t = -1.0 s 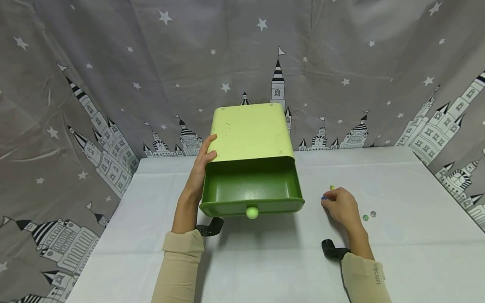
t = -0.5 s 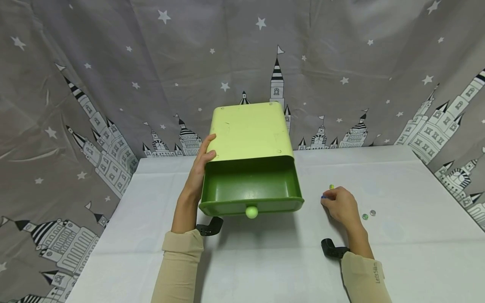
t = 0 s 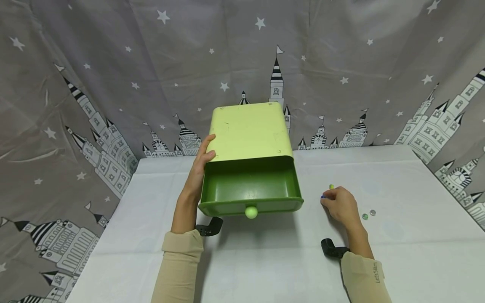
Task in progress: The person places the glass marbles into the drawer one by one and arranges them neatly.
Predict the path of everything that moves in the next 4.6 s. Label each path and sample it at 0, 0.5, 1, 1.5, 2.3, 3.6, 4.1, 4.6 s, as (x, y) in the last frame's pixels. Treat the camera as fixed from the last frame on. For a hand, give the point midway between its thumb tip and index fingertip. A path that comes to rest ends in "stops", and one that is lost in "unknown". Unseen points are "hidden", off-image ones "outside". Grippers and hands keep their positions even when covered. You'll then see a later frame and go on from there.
blue glass marble: (324, 198) (323, 198) (323, 195) (324, 188) (331, 172) (303, 175) (290, 179) (286, 196)
right hand: (314, 199) (314, 199) (314, 196) (315, 188) (321, 172) (292, 176) (279, 182) (278, 182)

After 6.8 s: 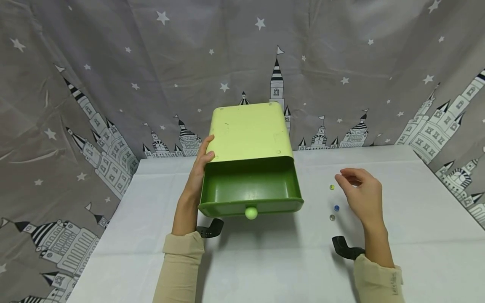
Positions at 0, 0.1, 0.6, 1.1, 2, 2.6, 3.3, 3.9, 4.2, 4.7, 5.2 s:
blue glass marble: (336, 208) (336, 208) (336, 208) (336, 208) (336, 206) (334, 201) (334, 199) (335, 200) (335, 199) (335, 190) (343, 181)
right hand: (330, 174) (330, 177) (330, 196) (326, 205) (326, 208) (324, 202) (324, 201) (324, 201) (324, 200) (325, 191) (332, 181)

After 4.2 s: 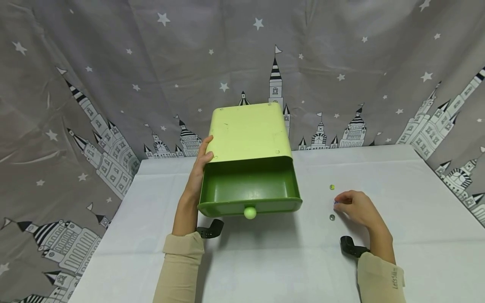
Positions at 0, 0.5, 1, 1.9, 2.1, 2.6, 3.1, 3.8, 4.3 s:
blue glass marble: (336, 203) (336, 194) (344, 184) (353, 177) (343, 178) (298, 186) (284, 188) (268, 186) hidden
right hand: (325, 204) (326, 194) (333, 184) (341, 178) (332, 178) (287, 188) (273, 191) (281, 184) (285, 183)

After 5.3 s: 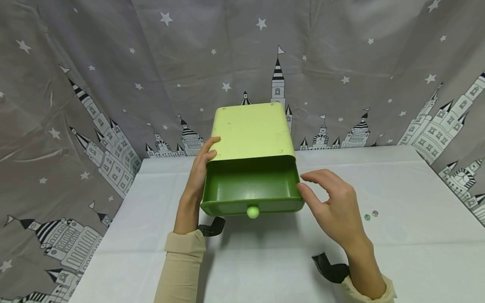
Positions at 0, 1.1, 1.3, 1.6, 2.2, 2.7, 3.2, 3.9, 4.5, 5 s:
right hand: (291, 182) (334, 183) (337, 188) (340, 192) (340, 201) (343, 206) stops

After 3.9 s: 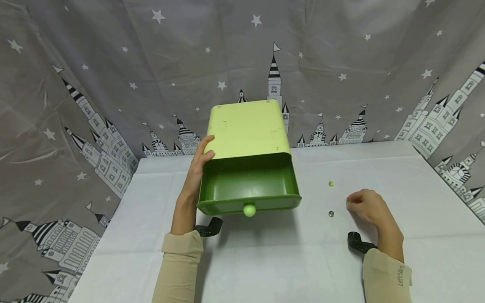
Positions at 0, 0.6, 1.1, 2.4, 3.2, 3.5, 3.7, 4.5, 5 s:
pale yellow-green glass marble: (349, 202) (348, 200) (348, 200) (341, 181) (336, 175) (321, 178) (302, 180) (284, 183) hidden
right hand: (338, 204) (337, 203) (337, 202) (330, 181) (325, 177) (311, 180) (291, 182) (272, 184) (274, 182)

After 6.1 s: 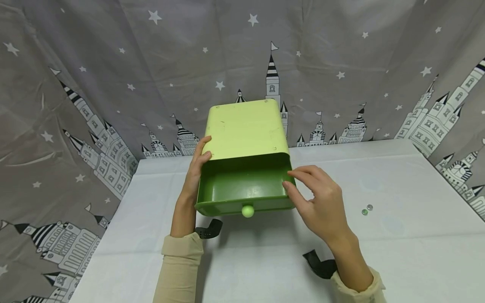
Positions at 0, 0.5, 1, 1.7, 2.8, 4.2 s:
right hand: (278, 179) (310, 165) (316, 166) (319, 175) (322, 182) (321, 183)

